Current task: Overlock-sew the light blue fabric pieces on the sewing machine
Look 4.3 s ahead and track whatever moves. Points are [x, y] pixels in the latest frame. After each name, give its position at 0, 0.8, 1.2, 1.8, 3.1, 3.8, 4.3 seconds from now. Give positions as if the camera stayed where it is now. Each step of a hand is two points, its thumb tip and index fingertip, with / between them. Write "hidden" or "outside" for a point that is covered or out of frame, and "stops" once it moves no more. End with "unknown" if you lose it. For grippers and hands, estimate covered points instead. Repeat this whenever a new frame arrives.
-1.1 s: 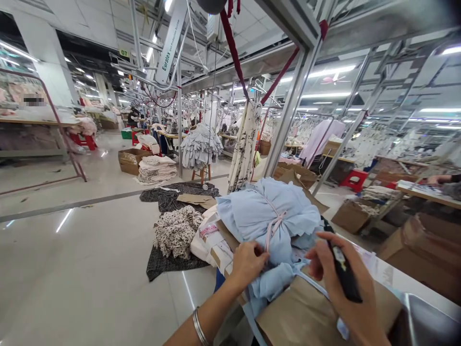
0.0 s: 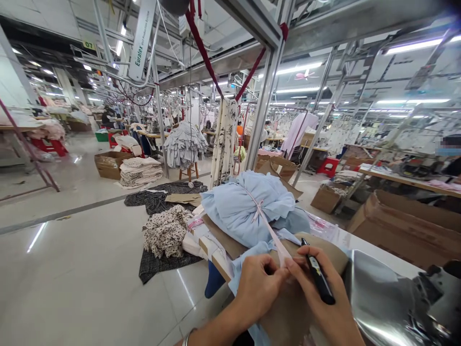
black marker pen: [318, 276] [320, 285] [319, 284] [319, 277] hidden [320, 261] [327, 259]
left hand: [287, 269]/[278, 280] [278, 286]/[297, 273] [290, 272]/[295, 267] [295, 279]/[278, 239] [287, 267]/[287, 257] [291, 275]/[286, 253] [287, 269]/[286, 258]
right hand: [288, 262]/[298, 256] [299, 271]/[307, 265] [297, 270]/[304, 262] [293, 259]/[297, 268] unknown

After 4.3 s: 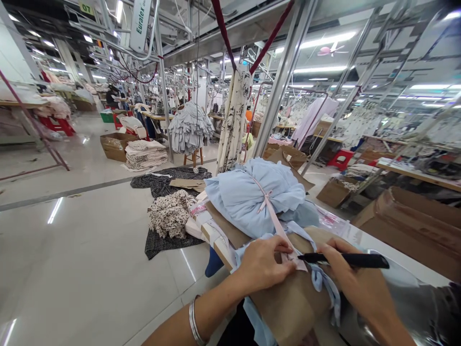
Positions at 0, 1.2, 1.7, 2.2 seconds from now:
left hand: [295, 263]/[294, 252] [295, 271]/[293, 247] outside/[317, 264] outside

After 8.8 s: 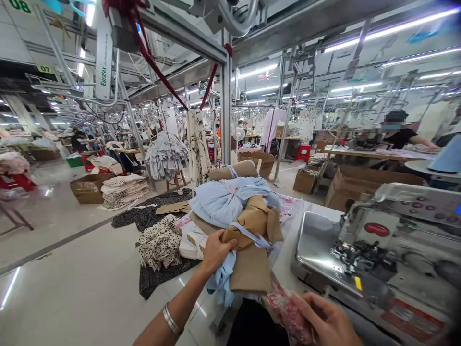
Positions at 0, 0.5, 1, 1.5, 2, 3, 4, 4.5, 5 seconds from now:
light blue pieces in crumpled brown paper: [249, 245] [247, 248] [249, 254] [246, 244] [256, 235] stops
light blue tie strip: [250, 235] [257, 248] [276, 263] [280, 270] [333, 300] [333, 300] [333, 300] [333, 300] [324, 307]
left hand: [235, 243]/[233, 240] [241, 240]/[237, 236] [244, 242]/[241, 241] [236, 234]/[234, 234] [273, 250]/[275, 240] outside outside outside outside
right hand: [295, 291]/[296, 313] [276, 259]/[270, 254] [291, 299]/[293, 314] [324, 300]/[313, 297] outside outside unknown

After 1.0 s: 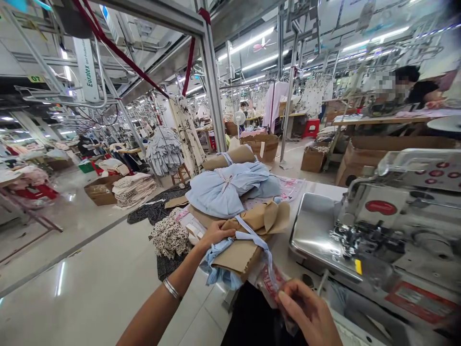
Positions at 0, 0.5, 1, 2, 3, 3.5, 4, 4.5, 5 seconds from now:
light blue pieces in crumpled brown paper: [243, 242] [241, 233] [247, 224] stops
light blue tie strip: [265, 252] [268, 259] [323, 289] [323, 289] [323, 289] [323, 289] [316, 294] [312, 288] [307, 284]
left hand: [238, 231]/[236, 229] [230, 223]/[229, 223] [264, 238]/[265, 227] outside outside outside outside outside outside
right hand: [279, 287]/[283, 301] [315, 288]/[306, 283] outside outside unknown

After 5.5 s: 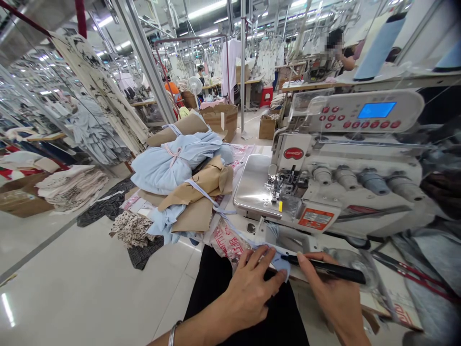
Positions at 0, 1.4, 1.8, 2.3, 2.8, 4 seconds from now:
black marker pen: [324, 268] [325, 275] [335, 277] [330, 278] [334, 283] [347, 289]
right hand: [300, 254]/[302, 261] [299, 260]/[303, 270] [304, 259]/[308, 267] [302, 264]/[305, 266] [307, 265]/[309, 269] [316, 266]/[318, 276]

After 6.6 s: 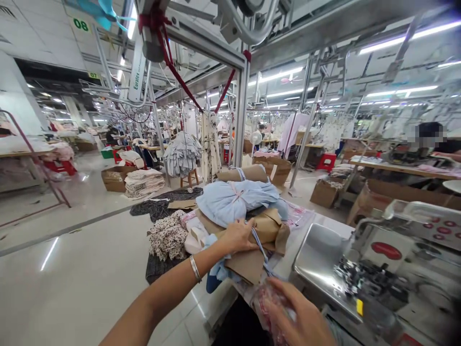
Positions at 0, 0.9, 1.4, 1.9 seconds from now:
light blue pieces in crumpled brown paper: [249, 245] [232, 249] [237, 252] [236, 183]
left hand: [257, 246]/[255, 222] [230, 238]/[231, 219] [221, 233]/[227, 227] unknown

